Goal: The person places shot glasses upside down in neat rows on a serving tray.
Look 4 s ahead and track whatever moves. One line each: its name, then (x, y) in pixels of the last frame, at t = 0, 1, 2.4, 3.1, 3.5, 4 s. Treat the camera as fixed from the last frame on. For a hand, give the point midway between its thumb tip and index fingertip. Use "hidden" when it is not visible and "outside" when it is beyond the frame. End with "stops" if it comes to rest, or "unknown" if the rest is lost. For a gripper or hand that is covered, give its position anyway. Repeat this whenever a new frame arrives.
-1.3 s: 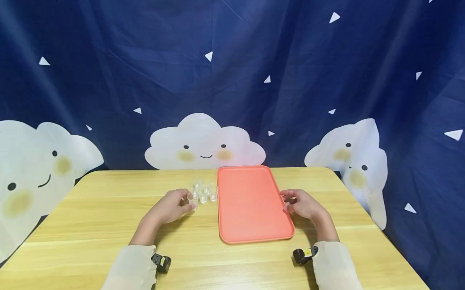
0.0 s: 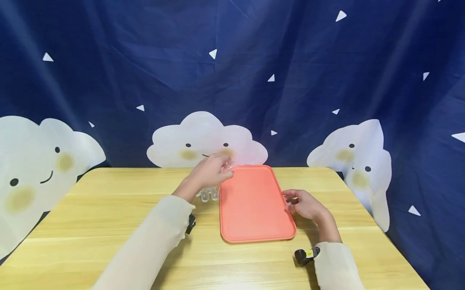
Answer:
clear shot glass: (229, 166) (258, 172) (263, 182) stops
left hand: (229, 170) (258, 174) (264, 185) (268, 185) (266, 186) (258, 173)

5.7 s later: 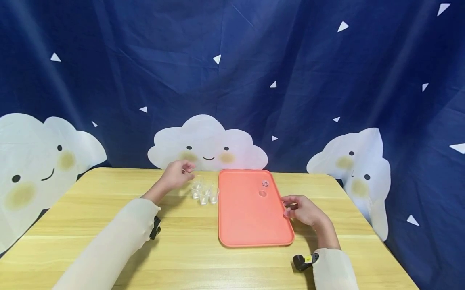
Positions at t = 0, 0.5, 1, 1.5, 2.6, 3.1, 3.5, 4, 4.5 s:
clear shot glass: (195, 193) (195, 193) (195, 193) (195, 191) (189, 174) (204, 161) (226, 163) (242, 167) (245, 173)
left hand: (192, 172) (188, 181) (189, 192) (194, 194) (189, 176) (206, 163) (227, 165) (243, 170) (245, 176)

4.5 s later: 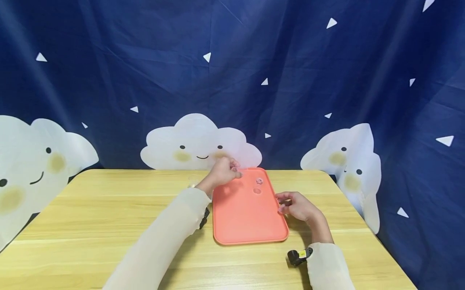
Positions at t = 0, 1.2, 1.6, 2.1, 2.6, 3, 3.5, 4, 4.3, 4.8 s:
clear shot glass: (239, 172) (247, 181) (247, 185) stops
left hand: (239, 174) (248, 185) (248, 188) (250, 188) (249, 187) (248, 179) (223, 165) (196, 167) (188, 173) (190, 180)

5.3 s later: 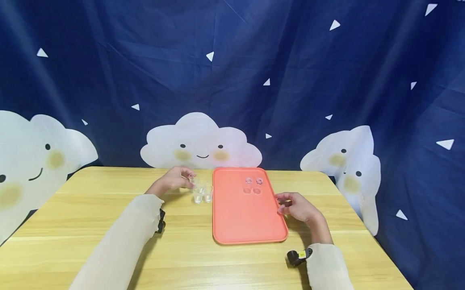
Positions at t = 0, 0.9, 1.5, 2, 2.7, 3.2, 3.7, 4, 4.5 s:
clear shot glass: (193, 182) (191, 179) (189, 166) (200, 161) (218, 167) (227, 171) (233, 173) stops
left hand: (193, 183) (191, 180) (191, 167) (201, 164) (221, 173) (228, 176) (229, 176) stops

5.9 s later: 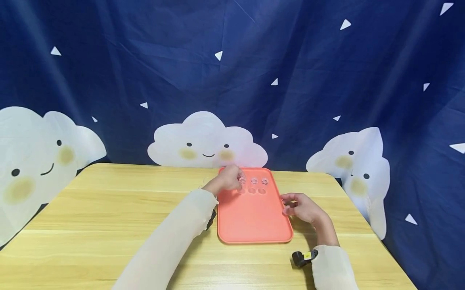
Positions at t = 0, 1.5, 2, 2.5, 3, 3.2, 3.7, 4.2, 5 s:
clear shot glass: (203, 194) (203, 194) (203, 194) (203, 194) (203, 194) (203, 194) (202, 192) (198, 178) (209, 158)
left hand: (240, 188) (208, 175) (200, 182) (198, 191) (200, 196) (201, 197) (201, 196) (197, 181) (210, 161)

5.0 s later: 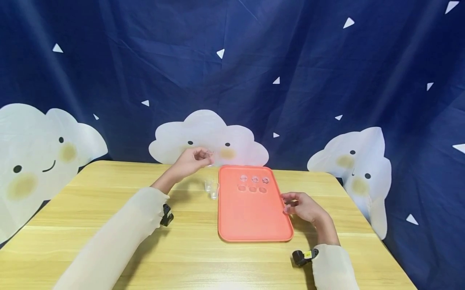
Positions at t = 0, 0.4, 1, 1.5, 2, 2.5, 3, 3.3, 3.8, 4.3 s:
clear shot glass: (210, 157) (226, 157) (246, 164) (258, 171) (262, 175) (266, 181) (267, 187) (267, 190) stops
left hand: (211, 159) (228, 160) (249, 168) (260, 175) (262, 177) (266, 185) (266, 191) stops

